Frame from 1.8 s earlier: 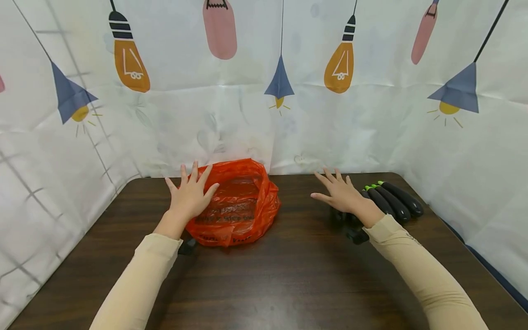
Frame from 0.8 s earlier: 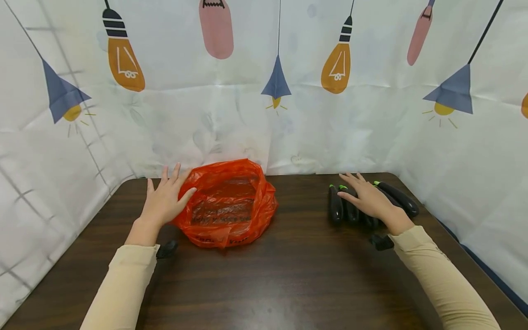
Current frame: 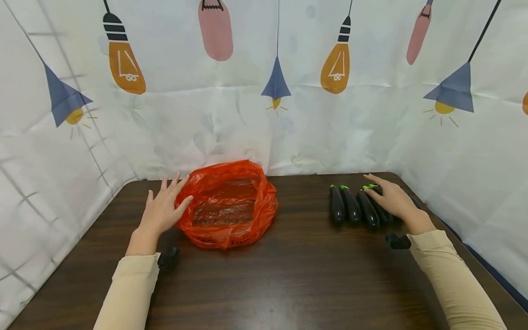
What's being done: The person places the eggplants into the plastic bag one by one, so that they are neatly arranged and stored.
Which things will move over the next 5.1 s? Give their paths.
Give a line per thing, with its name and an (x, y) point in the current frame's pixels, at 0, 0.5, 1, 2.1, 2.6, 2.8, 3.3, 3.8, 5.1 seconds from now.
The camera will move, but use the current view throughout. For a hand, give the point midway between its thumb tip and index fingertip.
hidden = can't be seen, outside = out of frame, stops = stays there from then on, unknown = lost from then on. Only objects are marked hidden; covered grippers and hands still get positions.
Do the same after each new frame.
dark purple eggplant with green stem: (399, 195) (399, 195) (396, 192) hidden hidden hidden (399, 191) (391, 187) (347, 185)
right hand: (359, 184) (375, 186) (386, 188) unknown

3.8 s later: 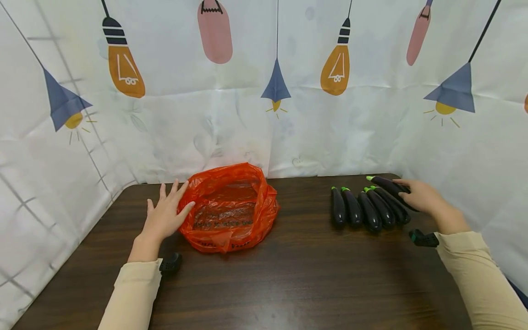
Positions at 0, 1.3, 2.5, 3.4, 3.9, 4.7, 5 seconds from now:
dark purple eggplant with green stem: (393, 190) (349, 188) (295, 198) (258, 210) (238, 210) (220, 214) (221, 216)
right hand: (392, 187) (347, 186) (293, 199) (256, 211) (236, 210) (216, 214) (216, 217)

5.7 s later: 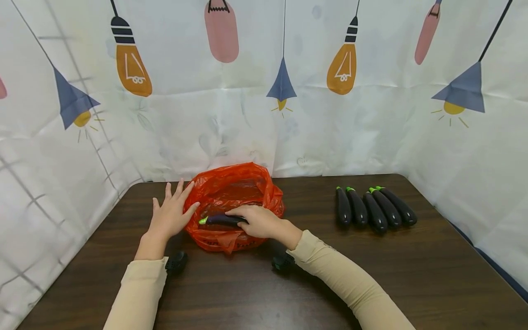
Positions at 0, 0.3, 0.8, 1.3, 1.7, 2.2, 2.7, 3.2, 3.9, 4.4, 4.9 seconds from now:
right hand: (222, 221) (221, 222) (219, 225) (218, 225) (221, 219) (233, 214) (252, 210) (276, 206) (306, 200) (325, 193) (347, 191)

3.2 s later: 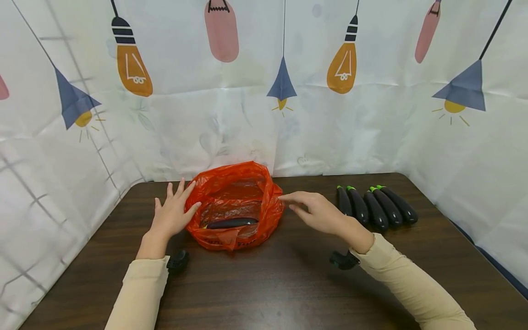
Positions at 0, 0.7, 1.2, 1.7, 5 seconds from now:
right hand: (277, 205) (306, 199) (325, 192) (347, 190) unknown

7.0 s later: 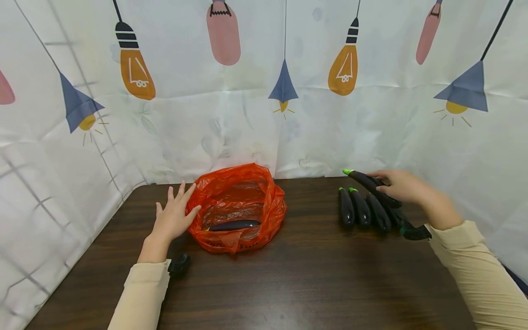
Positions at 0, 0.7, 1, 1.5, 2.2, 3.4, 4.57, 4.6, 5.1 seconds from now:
dark purple eggplant with green stem: (374, 187) (350, 188) (338, 187) (316, 189) (280, 192) (237, 195) (232, 211) (232, 212) (232, 216)
right hand: (367, 181) (342, 184) (328, 184) (309, 187) (274, 192) (233, 196) (225, 209) (225, 210) (224, 215)

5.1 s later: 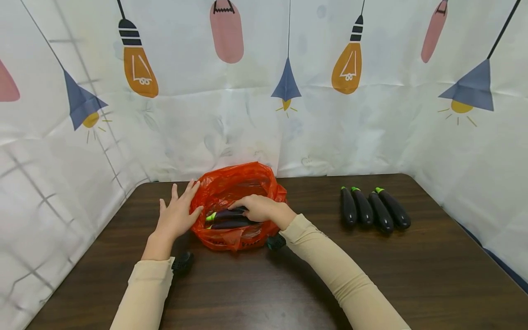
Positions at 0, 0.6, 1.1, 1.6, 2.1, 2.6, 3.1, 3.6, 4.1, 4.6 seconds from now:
right hand: (226, 213) (226, 213) (228, 211) (234, 213) (246, 213) (271, 208) (302, 204) (331, 197) (357, 190) (374, 190)

